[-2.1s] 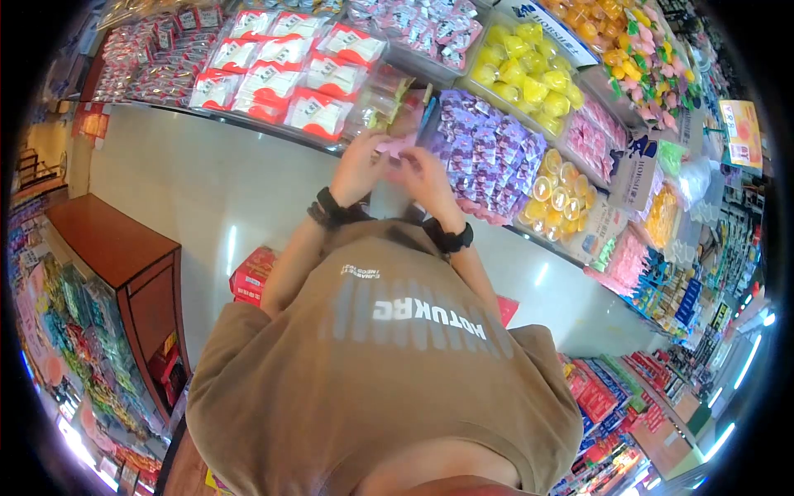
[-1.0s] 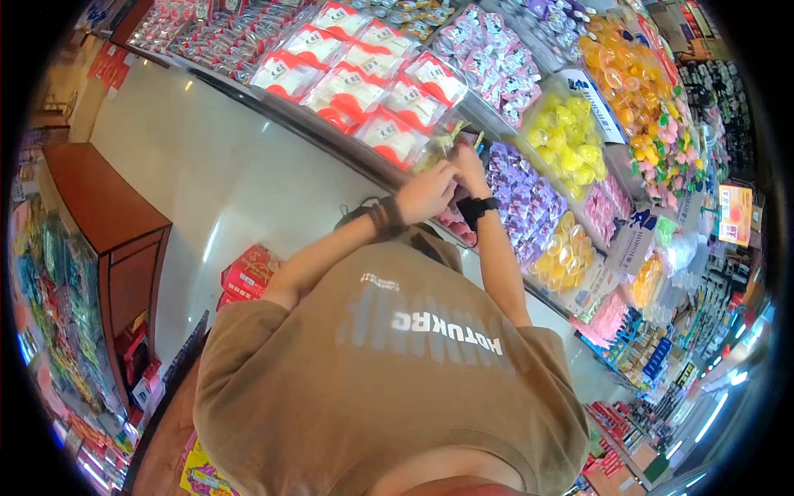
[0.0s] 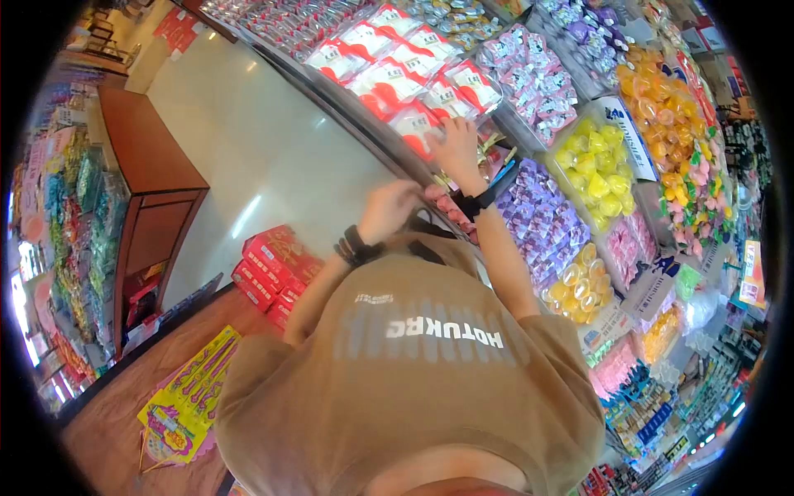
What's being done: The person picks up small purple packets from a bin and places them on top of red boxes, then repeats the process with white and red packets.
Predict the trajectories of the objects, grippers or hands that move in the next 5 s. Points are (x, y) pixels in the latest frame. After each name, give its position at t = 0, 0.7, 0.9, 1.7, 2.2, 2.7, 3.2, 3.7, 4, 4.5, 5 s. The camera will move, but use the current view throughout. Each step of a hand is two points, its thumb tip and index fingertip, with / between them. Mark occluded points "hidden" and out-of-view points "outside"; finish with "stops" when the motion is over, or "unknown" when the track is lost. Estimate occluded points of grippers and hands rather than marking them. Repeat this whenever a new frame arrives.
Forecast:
white and red packet: (418, 126) (455, 195) (451, 233) (320, 358) (305, 403) (312, 364) (421, 276) (490, 274) (475, 318) (430, 404) (361, 490)
left hand: (413, 196)/(417, 188) (447, 211)/(445, 196) (448, 242)/(445, 226) (314, 370)/(311, 356) (302, 410)/(302, 402) (312, 367)/(312, 363) (419, 295)/(413, 269) (462, 283)/(475, 259) (450, 320)/(475, 306) (411, 384)/(440, 383) (361, 474)/(376, 479)
right hand: (431, 135)/(443, 121) (482, 203)/(484, 196) (461, 240)/(456, 219) (324, 362)/(320, 355) (304, 403)/(312, 400) (318, 371)/(323, 366) (426, 282)/(420, 270) (490, 281)/(494, 269) (474, 320)/(476, 309) (415, 401)/(419, 390) (353, 484)/(359, 481)

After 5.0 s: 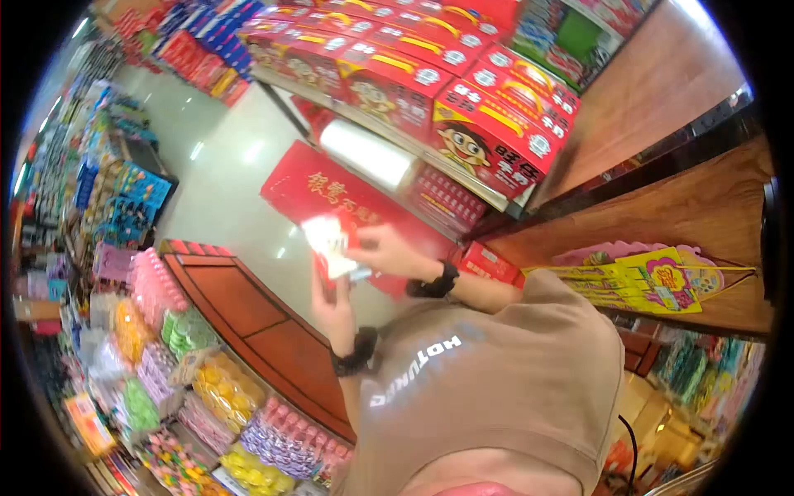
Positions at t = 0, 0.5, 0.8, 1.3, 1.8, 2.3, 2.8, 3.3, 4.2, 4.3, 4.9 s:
white and red packet: (331, 244) (487, 116) (505, 115) (497, 117) stops
white and red packet: hidden hidden hidden hidden hidden outside outside outside outside outside (308, 332)
left hand: (342, 275)/(317, 254) (480, 133)/(474, 106) (492, 131)/(486, 109) (373, 260)/(373, 255) (327, 400)/(329, 393) outside outside outside outside outside (314, 353)/(313, 344)
right hand: (348, 254)/(342, 249) (496, 138)/(507, 124) (493, 146)/(505, 132) (388, 202)/(383, 196) (328, 352)/(323, 348) (354, 488)/(352, 487) outside outside outside (329, 493)/(327, 491) (313, 340)/(313, 330)

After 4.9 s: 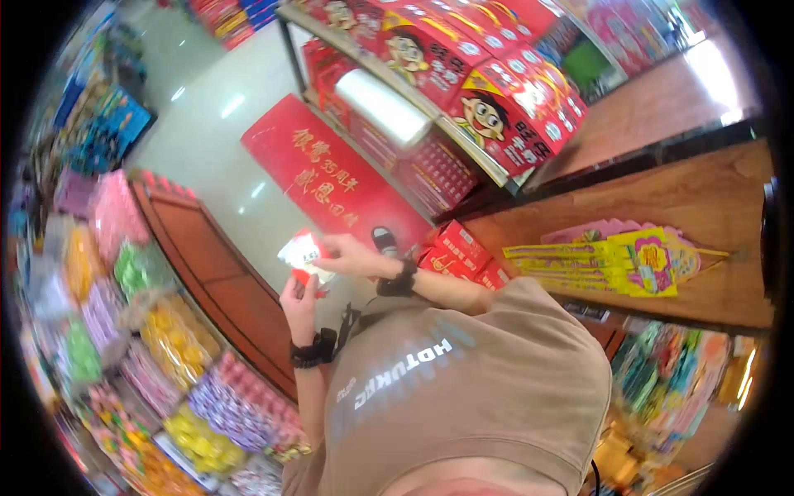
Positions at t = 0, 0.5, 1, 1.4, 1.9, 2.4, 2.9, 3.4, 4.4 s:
white and red packet: (305, 257) (465, 93) (501, 78) stops
white and red packet: hidden hidden hidden hidden hidden outside outside outside (280, 353)
left hand: (314, 278)/(312, 268) (465, 107)/(453, 84) (500, 84)/(493, 73) (481, 92)/(476, 84) (311, 257)/(307, 254) (330, 442)/(326, 437) outside outside (278, 368)/(287, 368)
right hand: (316, 261)/(314, 254) (476, 101)/(474, 92) (504, 96)/(502, 89) (473, 105)/(468, 101) (338, 177)/(333, 179) (284, 390)/(284, 390) (358, 491)/(358, 489) (349, 495)/(348, 494) (293, 356)/(295, 347)

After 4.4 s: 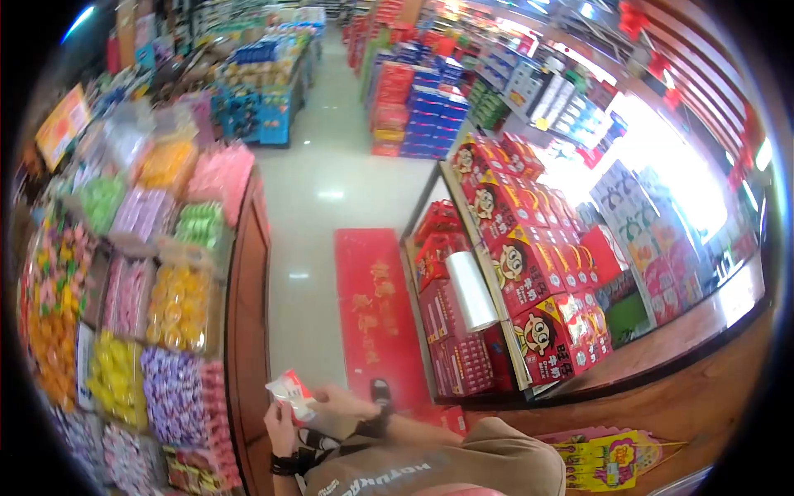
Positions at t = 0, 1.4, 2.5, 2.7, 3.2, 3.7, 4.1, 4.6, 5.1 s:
white and red packet: (292, 396) (559, 288) hidden hidden hidden hidden hidden hidden (557, 292)
white and red packet: hidden hidden hidden outside outside outside outside (277, 461) (373, 362)
left hand: (286, 403)/(291, 409) (560, 285)/(557, 277) (308, 439)/(307, 433) outside/(282, 492) outside outside outside (288, 472)/(292, 468) (368, 385)/(366, 380)
right hand: (309, 404)/(312, 401) (557, 300)/(552, 297) (330, 409)/(335, 413) (300, 459)/(303, 459) outside outside outside (288, 474)/(277, 465) (379, 376)/(369, 363)

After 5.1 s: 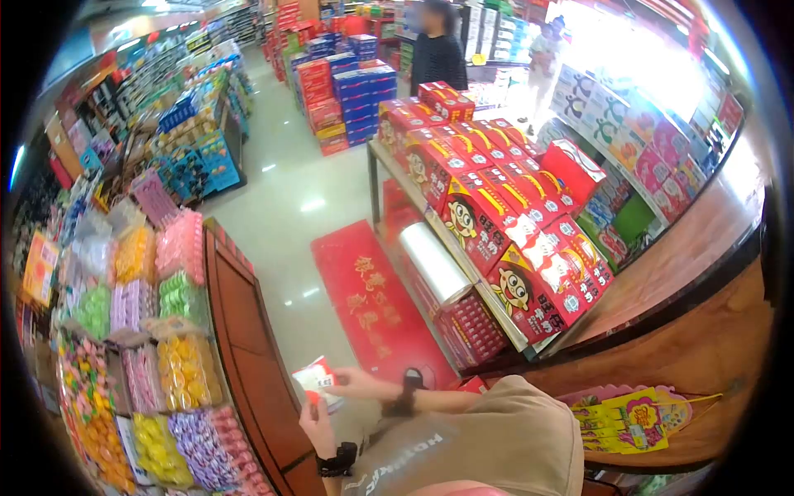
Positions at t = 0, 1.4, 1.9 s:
white and red packet: (316, 378) (545, 244) (532, 240)
left hand: (320, 401)/(320, 395) (535, 258)/(529, 250) (407, 342)/(408, 340)
right hand: (324, 390)/(316, 379) (527, 290)/(521, 286) (435, 298)/(431, 300)

